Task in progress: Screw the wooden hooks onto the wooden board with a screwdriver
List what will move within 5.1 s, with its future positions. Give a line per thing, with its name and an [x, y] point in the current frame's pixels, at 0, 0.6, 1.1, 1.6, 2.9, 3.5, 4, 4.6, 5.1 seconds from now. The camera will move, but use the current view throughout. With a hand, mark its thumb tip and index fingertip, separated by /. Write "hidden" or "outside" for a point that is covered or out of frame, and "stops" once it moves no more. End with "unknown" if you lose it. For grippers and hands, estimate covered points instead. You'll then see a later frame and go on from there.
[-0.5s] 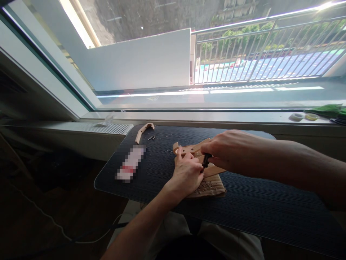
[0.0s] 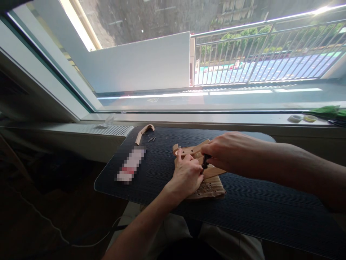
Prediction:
right hand: [215, 158]/[216, 166] [210, 164]/[212, 166] [211, 162]/[215, 164] [215, 159]/[210, 164] unknown

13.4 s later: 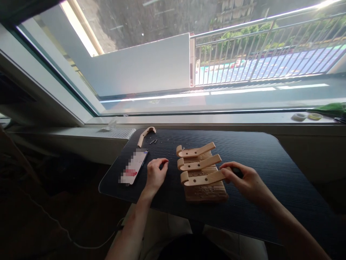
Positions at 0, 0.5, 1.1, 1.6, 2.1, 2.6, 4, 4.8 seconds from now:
black-handled screwdriver: [236, 172] [285, 176] [235, 182] [220, 200] [223, 195] [215, 195] [204, 190] [202, 190]
wooden hook with two holes: [203, 179] [246, 165] [235, 164] stops
left hand: [166, 162]/[168, 161] [166, 166]/[168, 163] [197, 204]/[193, 182] [196, 203]/[192, 182] [197, 203]/[192, 183] [197, 203]/[192, 183] [196, 203]/[192, 183] [194, 201]/[192, 183]
right hand: [225, 169]/[222, 169] [269, 170]/[268, 173] [238, 185]/[237, 177] [228, 210]/[219, 191] [227, 210]/[219, 190] [220, 207]/[214, 189] [212, 203]/[205, 186] [215, 201]/[207, 187]

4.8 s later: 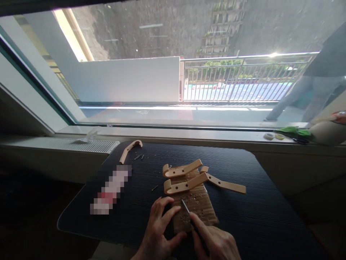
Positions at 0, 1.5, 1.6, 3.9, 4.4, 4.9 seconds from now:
black-handled screwdriver: [191, 217] [212, 215] [204, 222] hidden hidden [254, 213]
wooden hook with two holes: [223, 183] [223, 183] [223, 183] hidden hidden [212, 208]
left hand: [182, 232]/[180, 209] [184, 235]/[180, 209] [184, 234]/[180, 209] [173, 228]/[177, 212] [174, 228]/[177, 212] [173, 226]/[174, 207]
right hand: [204, 231]/[196, 213] [208, 228]/[203, 207] [216, 232]/[210, 210] unknown

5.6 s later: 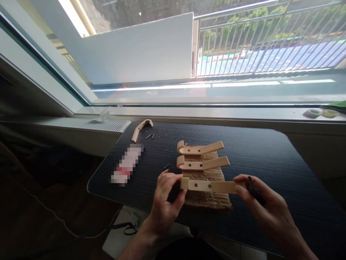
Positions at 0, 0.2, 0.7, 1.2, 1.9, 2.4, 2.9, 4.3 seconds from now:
black-handled screwdriver: [254, 189] [253, 182] [251, 178] [249, 198] [244, 185] [240, 181] [248, 195] hidden
wooden hook with two holes: [211, 186] [210, 180] [209, 179] [207, 191] [208, 183] [206, 182] [208, 189] [209, 184]
wooden hook with two holes: [139, 127] [139, 127] [139, 127] [139, 127] [139, 127] [139, 127] [139, 127] [127, 119]
left hand: [182, 190]/[182, 179] [182, 182]/[182, 171] [181, 179]/[182, 169] [177, 193]/[180, 181] [180, 184]/[182, 175] [180, 184]/[182, 176] [178, 191]/[182, 181] [138, 130]/[143, 129]
right hand: [238, 188]/[235, 183] [236, 181]/[233, 173] [235, 179]/[231, 171] [235, 196]/[233, 186] [232, 185]/[230, 176] [230, 183]/[227, 175] [233, 190]/[230, 181] unknown

